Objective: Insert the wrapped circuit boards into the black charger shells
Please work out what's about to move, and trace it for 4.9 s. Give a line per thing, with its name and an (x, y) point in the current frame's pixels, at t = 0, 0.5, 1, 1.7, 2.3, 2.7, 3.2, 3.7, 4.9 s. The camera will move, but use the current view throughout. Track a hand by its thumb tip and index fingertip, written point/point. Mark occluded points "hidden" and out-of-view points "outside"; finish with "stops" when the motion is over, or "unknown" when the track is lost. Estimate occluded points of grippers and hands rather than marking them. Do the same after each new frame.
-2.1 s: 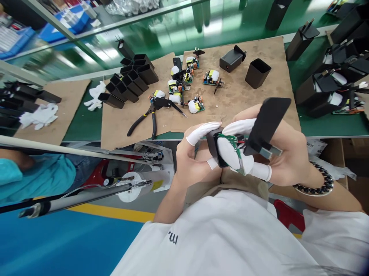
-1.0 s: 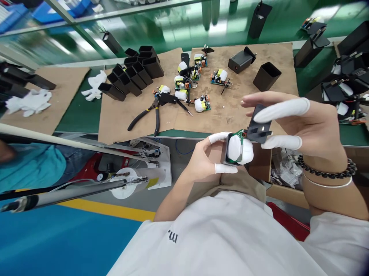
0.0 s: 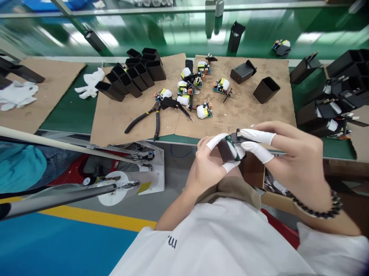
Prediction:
black charger shell: (227, 151) (230, 135) (235, 127) (232, 129) (232, 138) (228, 151) (231, 203) (179, 176) (191, 123)
wrapped circuit board with plug cap: (236, 147) (236, 128) (243, 127) (238, 126) (238, 138) (239, 147) (251, 196) (312, 190) (240, 122)
wrapped circuit board with plug cap: (281, 48) (281, 48) (281, 48) (281, 48) (281, 48) (281, 48) (281, 48) (281, 48) (173, 26)
left hand: (237, 159)/(227, 136) (229, 141)/(226, 124) (215, 141)/(209, 125) (228, 145)/(218, 123) (244, 147)/(224, 122) (229, 159)/(232, 137) (216, 202)/(224, 196) (184, 183)/(186, 175) (194, 126)/(187, 114)
right hand: (246, 141)/(240, 135) (238, 133)/(236, 128) (231, 137)/(230, 126) (231, 132)/(237, 125) (238, 137)/(235, 135) (235, 150)/(234, 141) (242, 211)/(254, 205) (308, 202)/(308, 189) (163, 21)/(168, 22)

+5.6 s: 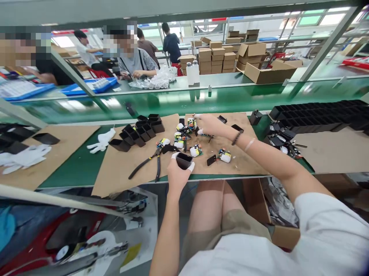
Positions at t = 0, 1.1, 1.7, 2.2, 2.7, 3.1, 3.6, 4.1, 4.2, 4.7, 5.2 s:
black charger shell: (184, 161) (214, 179) (216, 181) (221, 192) (222, 195) (220, 195) (222, 199) (222, 193) (220, 191) (222, 200) (226, 172)
wrapped circuit board with plug cap: (199, 130) (245, 153) (245, 163) (234, 191) (233, 193) (230, 193) (235, 195) (233, 191) (231, 188) (225, 192) (228, 166)
left hand: (191, 163)/(181, 154) (222, 179)/(211, 164) (234, 191)/(219, 169) (246, 205)/(233, 177) (246, 209)/(233, 176) (246, 206)/(235, 178) (244, 216)/(228, 183) (243, 211)/(227, 179) (244, 207)/(227, 178) (231, 221)/(234, 200) (231, 179)/(225, 162)
right hand: (202, 132)/(196, 121) (243, 158)/(247, 151) (249, 170)/(242, 147) (237, 212)/(245, 172) (238, 211)/(247, 174) (235, 208)/(241, 175) (238, 211)/(240, 181) (233, 206)/(232, 177) (232, 204)/(227, 176) (234, 188)/(230, 175) (237, 174)/(233, 173)

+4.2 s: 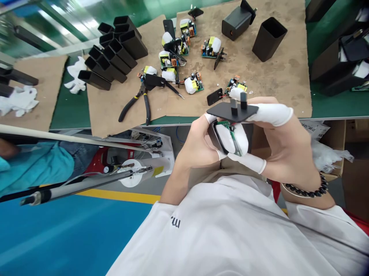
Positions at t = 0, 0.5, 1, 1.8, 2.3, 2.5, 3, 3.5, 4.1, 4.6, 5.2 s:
black charger shell: (219, 138) (219, 150) (234, 114) (310, 82) (288, 95) (282, 105) (272, 109) (250, 131) (222, 109) (206, 42) outside
wrapped circuit board with plug cap: (232, 138) (221, 144) (239, 104) (334, 67) (299, 88) (296, 93) (287, 109) (274, 131) (239, 87) (216, 18) outside
black charger shell: (134, 44) (134, 44) (134, 44) (134, 44) (134, 44) (134, 44) (134, 44) (134, 44) (134, 44) (134, 44) (144, 69)
left hand: (250, 160)/(234, 121) (224, 182)/(238, 150) (241, 123)/(236, 99) (249, 108)/(245, 89) (260, 105)/(262, 92) (273, 110)/(271, 75) (293, 131)/(273, 78) (260, 156)/(256, 108) (211, 109)/(231, 107) unknown
right hand: (233, 155)/(230, 115) (240, 136)/(237, 115) (252, 116)/(246, 114) (294, 91)/(301, 81) (286, 102)/(295, 93) (292, 102)/(292, 98) (290, 104)/(258, 114) (265, 111)/(262, 111) (229, 105)/(208, 86) outside (151, 66)/(157, 69)

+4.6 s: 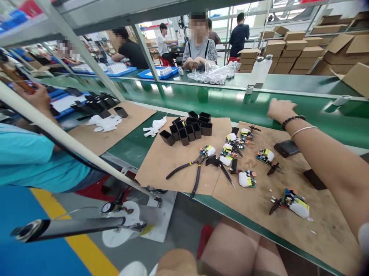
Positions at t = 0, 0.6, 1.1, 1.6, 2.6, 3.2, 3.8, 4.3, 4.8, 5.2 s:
black charger shell: (282, 176) (271, 123) stops
wrapped circuit board with plug cap: (296, 204) (296, 204) (293, 203) (298, 213) hidden hidden hidden hidden outside (316, 265)
wrapped circuit board with plug cap: (299, 173) (279, 122) stops
black charger shell: (206, 129) (219, 163) (247, 259) (266, 274) outside outside outside outside outside (301, 273)
right hand: (248, 108)/(249, 102) (229, 167)/(231, 169) (293, 212)/(285, 187) (315, 228)/(295, 209) unknown

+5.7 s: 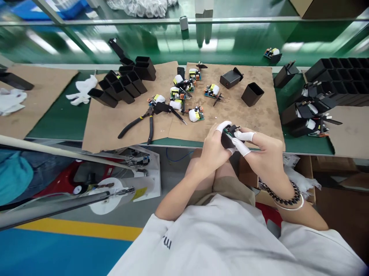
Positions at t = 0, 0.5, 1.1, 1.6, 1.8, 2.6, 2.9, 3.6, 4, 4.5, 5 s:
wrapped circuit board with plug cap: (232, 132) (228, 110) (246, 99) (237, 97) (234, 96) (221, 92) (216, 76) (206, 47) (202, 33) stops
black charger shell: (228, 139) (226, 116) (235, 108) (230, 131) (227, 135) (209, 104) (236, 43) (218, 43) (200, 42) stops
black charger shell: (103, 97) (103, 97) (103, 97) (103, 97) (103, 97) (103, 97) (103, 97) (99, 95) (141, 109) (215, 129) (220, 134)
wrapped circuit board with plug cap: (272, 54) (272, 54) (272, 54) (272, 54) (272, 54) (272, 54) (272, 54) (159, 21) (213, 87) (245, 129) (253, 118)
left hand: (228, 144)/(230, 123) (203, 144)/(194, 122) (227, 149)/(214, 121) (241, 149)/(223, 119) (245, 149)/(224, 122) (213, 132)/(215, 124) (169, 122)/(170, 115) (123, 99)/(114, 89) (144, 108)/(144, 108) (221, 135)/(212, 112) (229, 145)/(216, 121)
right hand: (233, 141)/(231, 138) (235, 132)/(233, 126) (247, 125)/(255, 120) (245, 131)/(235, 135) (246, 135)/(237, 142) (221, 112)/(213, 103) (236, 50)/(243, 46) (191, 44)/(195, 43) (235, 101)/(221, 107) (242, 136)/(253, 130) (246, 127)/(242, 115)

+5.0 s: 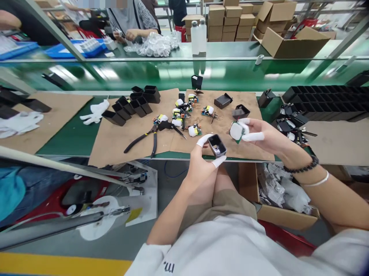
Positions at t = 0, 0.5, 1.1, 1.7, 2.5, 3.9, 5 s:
black charger shell: (216, 146) (225, 160) (226, 162) (226, 161) (227, 161) (228, 163) (229, 164)
wrapped circuit board with plug cap: (237, 131) (242, 159) (247, 163) (246, 161) (236, 165) (245, 166) (248, 167)
left hand: (224, 155)/(211, 135) (235, 170)/(228, 143) (230, 169)/(231, 145) (229, 168)/(233, 145) (237, 172)/(232, 145) (231, 170)/(237, 148) (233, 171)/(238, 148)
right hand: (236, 138)/(232, 129) (241, 174)/(239, 150) (242, 180)/(243, 151) (242, 176)/(240, 150) (241, 177)/(242, 152) (247, 179)/(243, 156) (250, 180)/(246, 160)

